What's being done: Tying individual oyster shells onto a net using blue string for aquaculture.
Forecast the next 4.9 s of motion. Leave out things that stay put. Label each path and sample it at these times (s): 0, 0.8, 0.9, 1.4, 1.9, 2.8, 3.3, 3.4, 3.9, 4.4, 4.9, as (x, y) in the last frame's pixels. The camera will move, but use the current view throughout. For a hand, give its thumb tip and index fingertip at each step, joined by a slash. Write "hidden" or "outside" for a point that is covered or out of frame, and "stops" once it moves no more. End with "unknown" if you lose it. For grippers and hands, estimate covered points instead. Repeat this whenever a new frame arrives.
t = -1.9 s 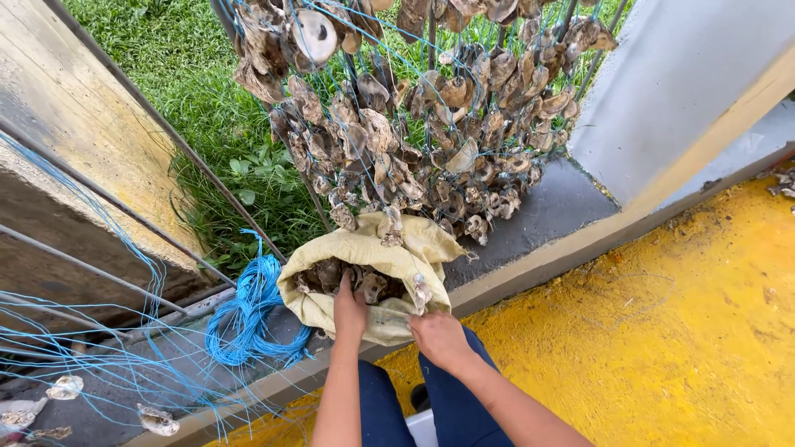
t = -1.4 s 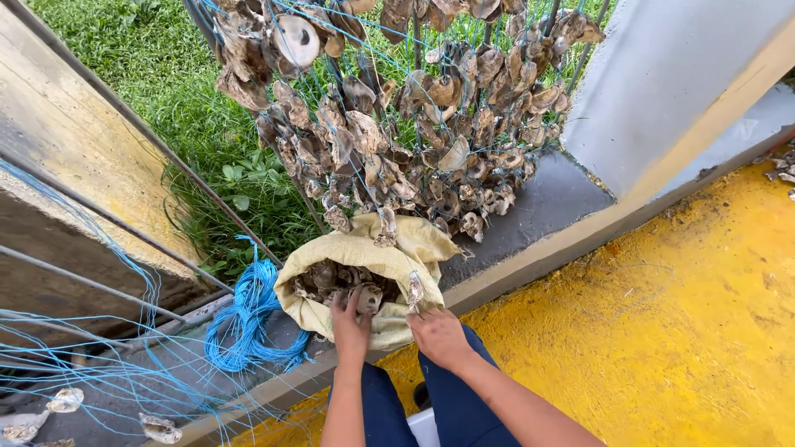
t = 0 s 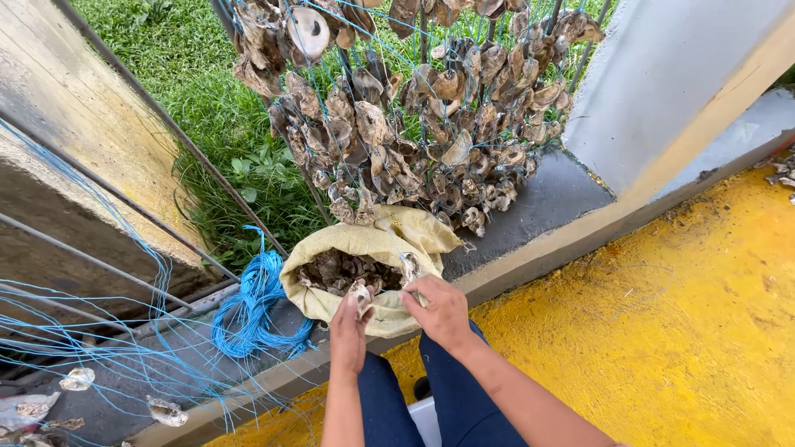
white oyster shell with a dark spot: (360, 297) (361, 302) (363, 302) (363, 303) (357, 300) (361, 303) (363, 301) (363, 301) (365, 301) (377, 301) (382, 311)
left hand: (359, 298)/(362, 286) (336, 303)/(363, 296) (337, 302)/(364, 296) (338, 303)/(363, 295) (332, 300)/(359, 294) (340, 304)/(359, 294) (346, 305)/(362, 290) (346, 304)/(361, 288) (346, 304)/(363, 289) (372, 312)/(371, 292) (372, 309)/(373, 304)
right hand: (403, 293)/(409, 291) (389, 306)/(395, 303) (389, 305)/(393, 302) (388, 304)/(394, 309) (386, 303)/(392, 309) (389, 299)/(392, 305) (393, 297)/(392, 301) (391, 300)/(394, 305) (393, 292)/(395, 299) (391, 297)/(391, 299) (384, 307)/(384, 307)

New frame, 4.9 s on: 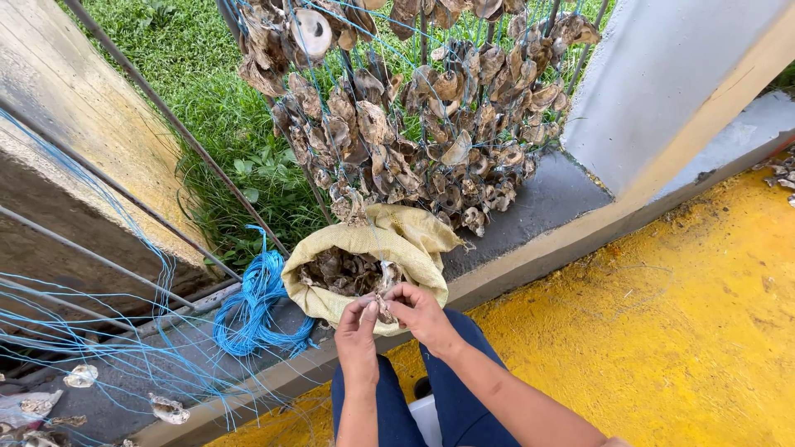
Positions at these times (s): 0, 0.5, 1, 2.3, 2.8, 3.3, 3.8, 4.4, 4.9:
white oyster shell with a dark spot: (385, 308) (381, 325) (399, 345) (389, 327) (395, 335) (391, 339) (409, 339) stops
blue string with oyster shells tied on: (354, 206) (349, 209) (353, 215) (361, 221) (367, 228) stops
left hand: (375, 306)/(376, 301) (380, 334)/(375, 334) (383, 341)/(385, 336) (386, 316)/(393, 319) (393, 335)/(396, 324) (390, 338)/(395, 329) (397, 347)/(399, 333) (403, 340)/(404, 338) (402, 339)/(401, 339)
right hand: (386, 304)/(387, 304) (392, 326)/(394, 320) (402, 330)/(397, 321) (401, 323)/(401, 314) (403, 338)/(410, 339) (406, 361)/(415, 363) (411, 366)/(422, 367) (415, 372)/(415, 364) (414, 373)/(413, 367)

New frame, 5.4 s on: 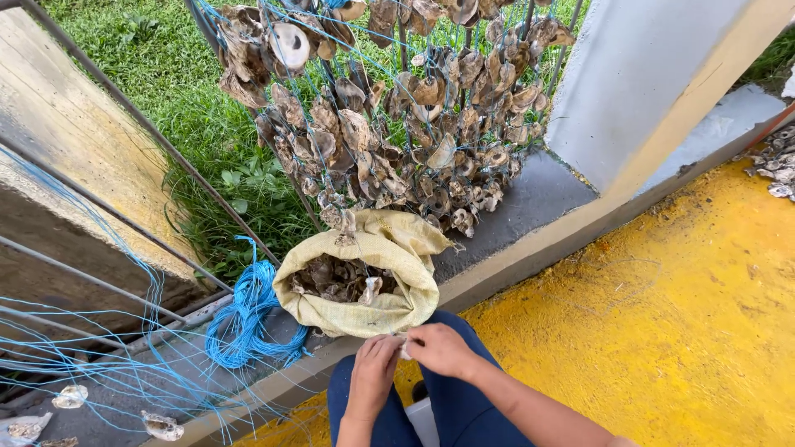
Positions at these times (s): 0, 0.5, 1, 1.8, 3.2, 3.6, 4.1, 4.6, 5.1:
white oyster shell with a dark spot: (405, 349) (412, 362) (405, 351) (407, 341) (394, 353) (396, 343) (399, 343) (418, 336) (437, 329)
blue string with oyster shells tied on: (347, 226) (356, 228) (353, 233) (360, 230) (360, 235) stops
left hand: (395, 355)/(399, 340) (399, 340)/(404, 337) (395, 318)/(396, 311) (399, 320)/(396, 313) (386, 349)/(375, 331) (390, 347)/(386, 338) (394, 347)/(390, 339) (395, 341)/(391, 337) (395, 341)/(392, 339)
right hand: (407, 349)/(414, 351) (402, 329)/(397, 328) (410, 331)/(409, 324) (408, 313)/(409, 307) (399, 348)/(408, 351) (396, 349)/(406, 351) (401, 349)/(404, 348) (402, 358)/(403, 353) (403, 359)/(404, 354)

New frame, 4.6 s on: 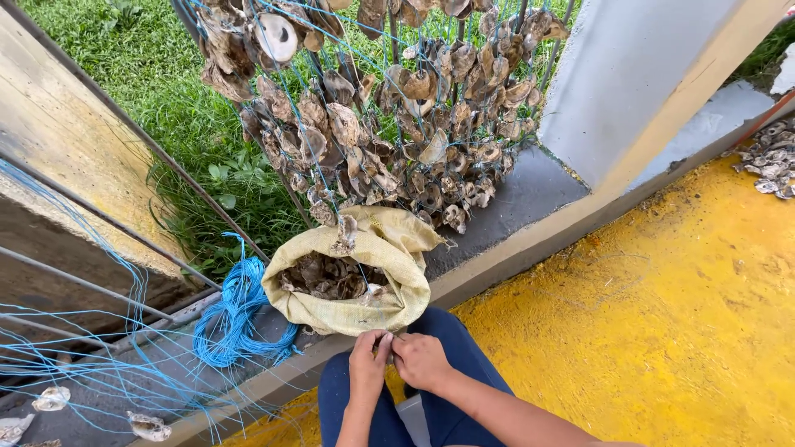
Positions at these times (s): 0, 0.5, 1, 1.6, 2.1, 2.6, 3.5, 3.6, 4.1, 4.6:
white oyster shell with a dark spot: (412, 332) (431, 325) (449, 318) hidden hidden hidden hidden hidden hidden hidden
blue string with oyster shells tied on: (347, 232) (347, 232) (381, 218) (387, 169) hidden hidden hidden hidden hidden hidden
blue string strand: hidden hidden hidden hidden hidden hidden outside outside (263, 71) (317, 168)
left hand: (389, 338)/(386, 333) (389, 337)/(386, 335) (392, 342)/(372, 317) (391, 351)/(391, 338) (396, 351)/(396, 338) (390, 349)/(393, 342) (391, 350)/(394, 344) (390, 349)/(393, 344) (398, 349)/(400, 344) (372, 333)/(381, 327)
right hand: (396, 354)/(398, 349) (397, 355)/(398, 350) (455, 322)/(455, 320) (408, 181)/(404, 176) (253, 16)/(252, 11) (266, 1)/outside outside outside (248, 85)/(260, 93) (340, 251)/(331, 263)

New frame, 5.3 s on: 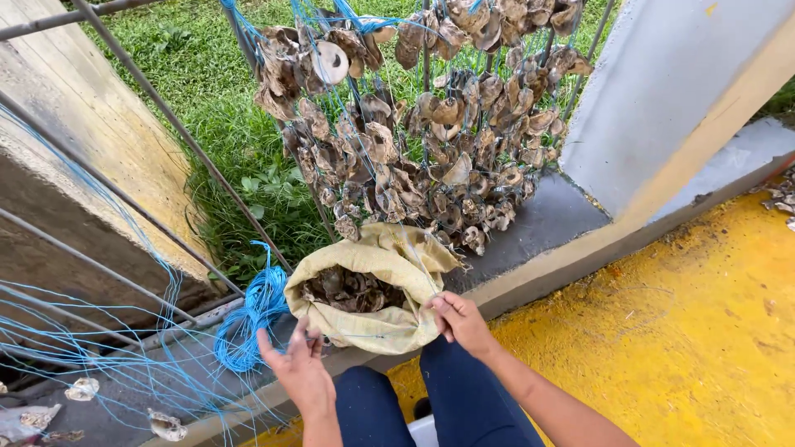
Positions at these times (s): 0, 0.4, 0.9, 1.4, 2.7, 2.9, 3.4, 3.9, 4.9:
blue string strand: (390, 205) (404, 201) (368, 172) (368, 172) (368, 172) (368, 172) (368, 172) (368, 172) (374, 181)
left hand: (298, 334)/(266, 327) (349, 337)/(348, 325) (385, 335)/(374, 318) (385, 332)/(383, 325) (409, 349)/(403, 325) (408, 348)/(404, 328) (403, 344)/(403, 329) (347, 313)/(353, 305) (367, 291)/(368, 285)
right hand: (436, 300)/(425, 308) (454, 273)/(456, 251) (415, 339)/(410, 315) (430, 321)/(420, 310) (423, 289)/(416, 280) (415, 294)/(413, 278) (397, 292)/(393, 291) (383, 294)/(379, 289) (377, 293)/(375, 287)

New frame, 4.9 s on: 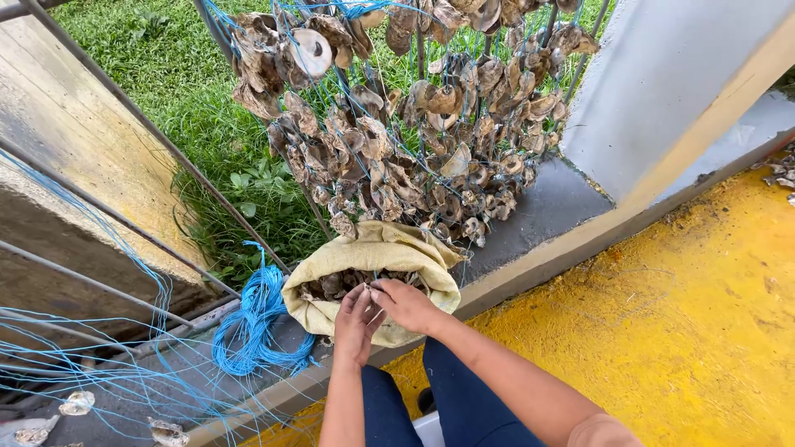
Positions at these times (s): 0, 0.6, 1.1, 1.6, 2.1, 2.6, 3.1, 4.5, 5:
blue string strand: (369, 180) (369, 183) (368, 180) (368, 182) (368, 181) (366, 179) (371, 195) (321, 165) (335, 113)
gray mottled oyster shell: (370, 297) (363, 301) (366, 303) (370, 305) (376, 306) (378, 299) (390, 279) (306, 49) (301, 50)
left hand: (366, 294)/(367, 287) (344, 295)/(365, 293) (347, 297)/(365, 295) (353, 298)/(372, 296) (360, 297)/(372, 298) (366, 296)/(367, 291) (324, 305)/(325, 301) (370, 396)/(368, 399) (377, 199)/(387, 191)
right hand: (376, 297)/(374, 289) (381, 300)/(383, 294) (381, 304)/(385, 299) (391, 301)/(396, 299) (387, 305)/(390, 300) (387, 294)/(381, 294) (395, 276)/(399, 268) (294, 16)/(303, 21) (285, 25)/(292, 22)

